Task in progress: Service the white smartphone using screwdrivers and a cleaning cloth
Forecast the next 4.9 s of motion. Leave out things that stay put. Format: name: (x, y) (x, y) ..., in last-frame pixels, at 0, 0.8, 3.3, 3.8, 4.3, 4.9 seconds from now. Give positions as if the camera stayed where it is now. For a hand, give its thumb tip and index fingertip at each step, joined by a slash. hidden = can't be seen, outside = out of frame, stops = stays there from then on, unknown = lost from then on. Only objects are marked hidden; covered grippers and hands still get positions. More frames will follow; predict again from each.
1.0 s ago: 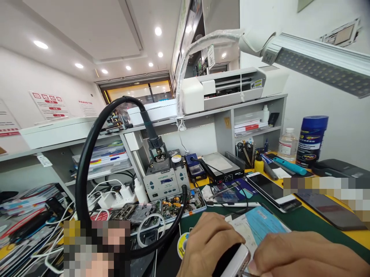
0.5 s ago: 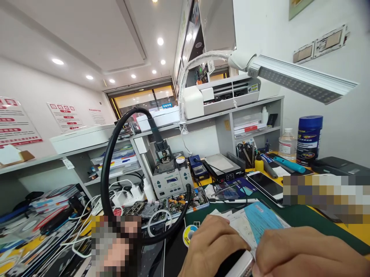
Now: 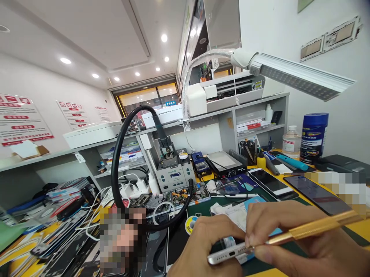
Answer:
white smartphone: (228, 252) (200, 213) hidden hidden (228, 198) (229, 201)
gold-handled precision knife: hidden (268, 150) (228, 188) stops
gray precision screwdriver: hidden hidden (243, 132) (243, 137) (234, 153) (226, 160)
left hand: (223, 259)/(245, 238) (212, 211)/(218, 208) unknown

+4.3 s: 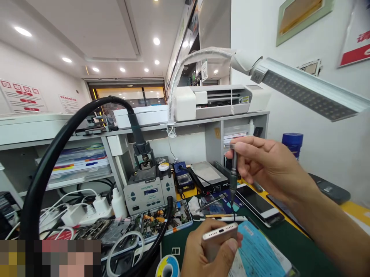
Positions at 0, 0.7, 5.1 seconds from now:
white smartphone: (220, 239) (220, 242) (184, 235)
gray precision screwdriver: (234, 175) (229, 192) hidden
left hand: (237, 232)/(237, 235) (235, 235)/(236, 238) (195, 210)/(198, 216)
right hand: (232, 145)/(230, 147) (231, 166)/(229, 156) (226, 157)/(228, 154)

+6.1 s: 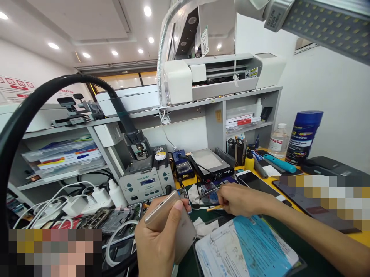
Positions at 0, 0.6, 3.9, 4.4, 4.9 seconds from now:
white smartphone: (172, 226) (181, 216) (206, 249) (202, 251) (202, 238)
gold-handled precision knife: (213, 190) (212, 182) hidden hidden (238, 233)
left hand: (181, 200)/(183, 201) (196, 205)/(198, 202) (220, 251)/(224, 234) (218, 248)/(226, 239) (217, 250)/(221, 238)
right hand: (215, 202)/(214, 198) (208, 181)/(211, 181) unknown

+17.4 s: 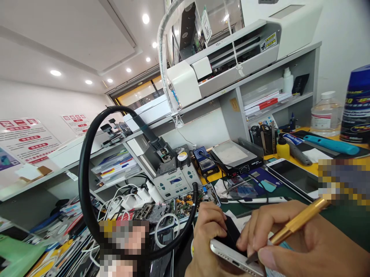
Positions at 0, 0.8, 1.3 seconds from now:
white smartphone: (234, 246) (230, 232) (225, 228)
gold-handled precision knife: (294, 226) (296, 218) (300, 237)
left hand: (246, 247)/(226, 244) (240, 229)/(224, 227) (236, 227)/(223, 225)
right hand: (257, 251)/(255, 259) (245, 225)/(235, 221) (245, 238)/(232, 224)

